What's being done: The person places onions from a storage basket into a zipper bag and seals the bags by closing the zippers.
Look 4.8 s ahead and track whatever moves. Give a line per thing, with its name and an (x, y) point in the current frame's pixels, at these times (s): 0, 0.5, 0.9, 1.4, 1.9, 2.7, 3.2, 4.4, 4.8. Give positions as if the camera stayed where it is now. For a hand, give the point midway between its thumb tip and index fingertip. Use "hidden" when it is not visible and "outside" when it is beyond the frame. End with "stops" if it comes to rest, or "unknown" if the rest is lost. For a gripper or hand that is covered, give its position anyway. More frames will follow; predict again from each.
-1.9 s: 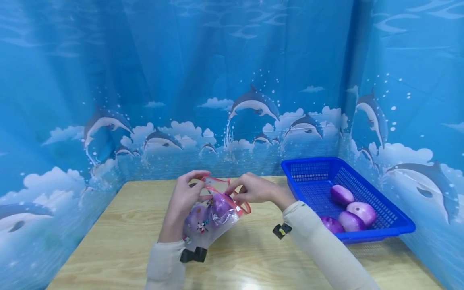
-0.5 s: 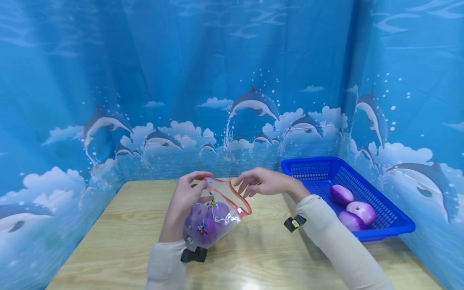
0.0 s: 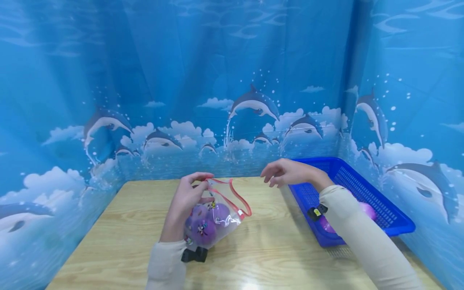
glossy purple onion: (328, 226) (328, 226) (328, 226) (328, 226) (331, 223) (326, 213) (322, 202) (300, 190) (286, 188)
right hand: (265, 180) (295, 183) (313, 201) (322, 217) (323, 220) (321, 208) (316, 198) (295, 186) (280, 184)

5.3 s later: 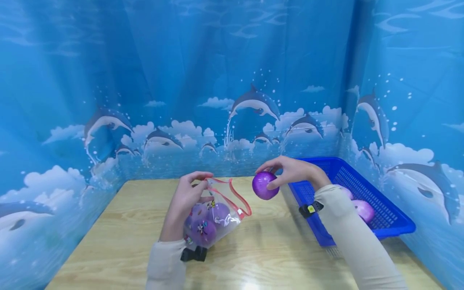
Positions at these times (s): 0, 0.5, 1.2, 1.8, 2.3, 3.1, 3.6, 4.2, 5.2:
glossy purple onion: (265, 185) (252, 189) (238, 193) (229, 198) (219, 210) (211, 220) stops
right hand: (261, 181) (248, 185) (234, 189) (227, 195) (233, 195) (224, 191) (225, 192) (236, 191) (272, 181)

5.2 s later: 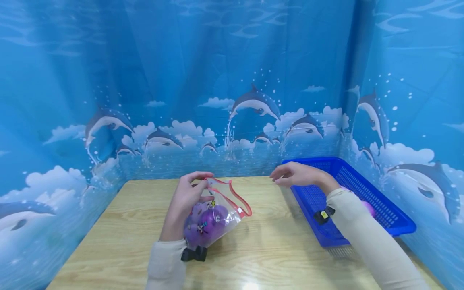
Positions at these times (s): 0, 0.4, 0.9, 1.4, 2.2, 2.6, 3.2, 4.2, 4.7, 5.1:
dark purple onion: (341, 194) (341, 194) (341, 194) (341, 194) (340, 193) (337, 191) (331, 193) (330, 191) (325, 188) (317, 183)
right hand: (272, 181) (294, 177) (315, 181) (326, 187) (333, 190) (330, 190) (326, 191) (325, 189) (320, 183) (313, 179)

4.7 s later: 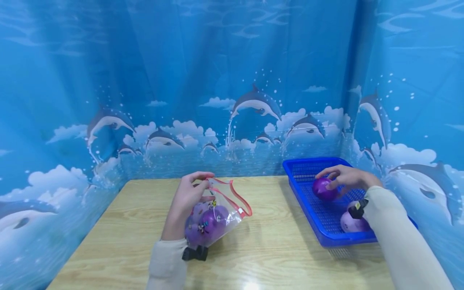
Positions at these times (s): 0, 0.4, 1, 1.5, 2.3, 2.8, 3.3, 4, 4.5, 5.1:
dark purple onion: (326, 188) (318, 183) (306, 179) (288, 179) (267, 186) (255, 188) (245, 192) (234, 192) (227, 195) (220, 201)
right hand: (321, 184) (314, 179) (302, 174) (283, 175) (263, 181) (251, 185) (242, 188) (233, 188) (229, 191) (230, 197)

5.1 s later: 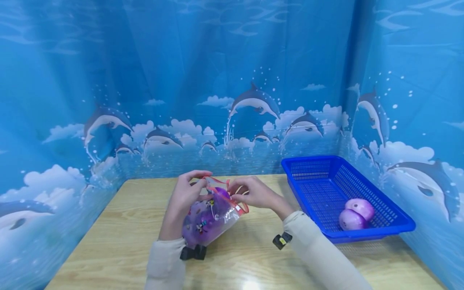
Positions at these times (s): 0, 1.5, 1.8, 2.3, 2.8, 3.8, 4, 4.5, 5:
dark purple onion: (219, 200) (207, 201) stops
right hand: (229, 196) (222, 192) (222, 190) (227, 189) (242, 187) (296, 191) (310, 194) (336, 204) (342, 210)

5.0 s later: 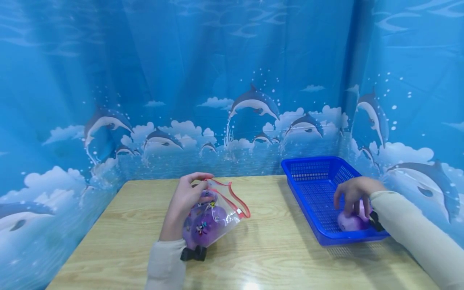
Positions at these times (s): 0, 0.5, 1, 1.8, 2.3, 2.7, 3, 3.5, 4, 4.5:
pale purple onion: (350, 221) (348, 222) (344, 220) (328, 201) (317, 194) (307, 191) (300, 189) (287, 190) (275, 195) (265, 196)
right hand: (341, 211) (340, 215) (338, 214) (324, 196) (313, 188) (304, 184) (297, 183) (284, 184) (273, 188) (263, 190)

